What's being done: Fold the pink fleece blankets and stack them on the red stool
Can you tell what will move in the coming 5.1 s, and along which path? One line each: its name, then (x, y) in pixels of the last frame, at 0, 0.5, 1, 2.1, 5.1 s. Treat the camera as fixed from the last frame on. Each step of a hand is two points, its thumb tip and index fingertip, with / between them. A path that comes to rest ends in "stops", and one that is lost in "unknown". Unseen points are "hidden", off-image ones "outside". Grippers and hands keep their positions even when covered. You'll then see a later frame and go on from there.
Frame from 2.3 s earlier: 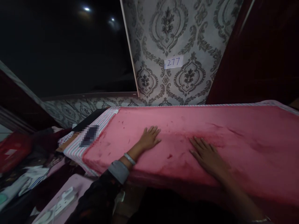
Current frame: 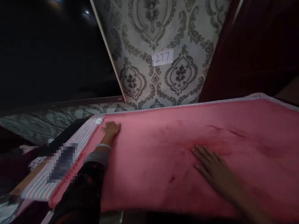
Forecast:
pink fleece blanket: (194, 149) (194, 149) (194, 149) (194, 149) (187, 147)
left hand: (127, 127)/(124, 123) (184, 142)/(179, 130) (148, 147)/(140, 137) (107, 177)/(99, 167) (85, 156)/(86, 151)

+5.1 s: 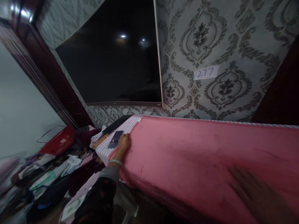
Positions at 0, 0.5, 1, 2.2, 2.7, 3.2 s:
pink fleece blanket: (224, 165) (227, 167) (232, 170) (234, 171) (238, 175) (249, 183)
left hand: (128, 138)/(129, 135) (127, 138)/(129, 134) (131, 137)/(131, 136) (129, 136)/(128, 133) (125, 125)/(124, 125) (113, 106)/(114, 106)

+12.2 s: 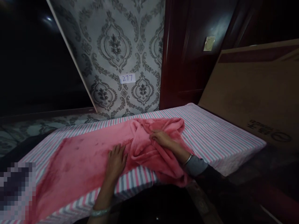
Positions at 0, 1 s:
pink fleece blanket: (128, 149) (137, 146)
left hand: (124, 154)/(124, 146) (151, 158)/(151, 144)
right hand: (153, 137)/(152, 140) (205, 106)/(200, 104)

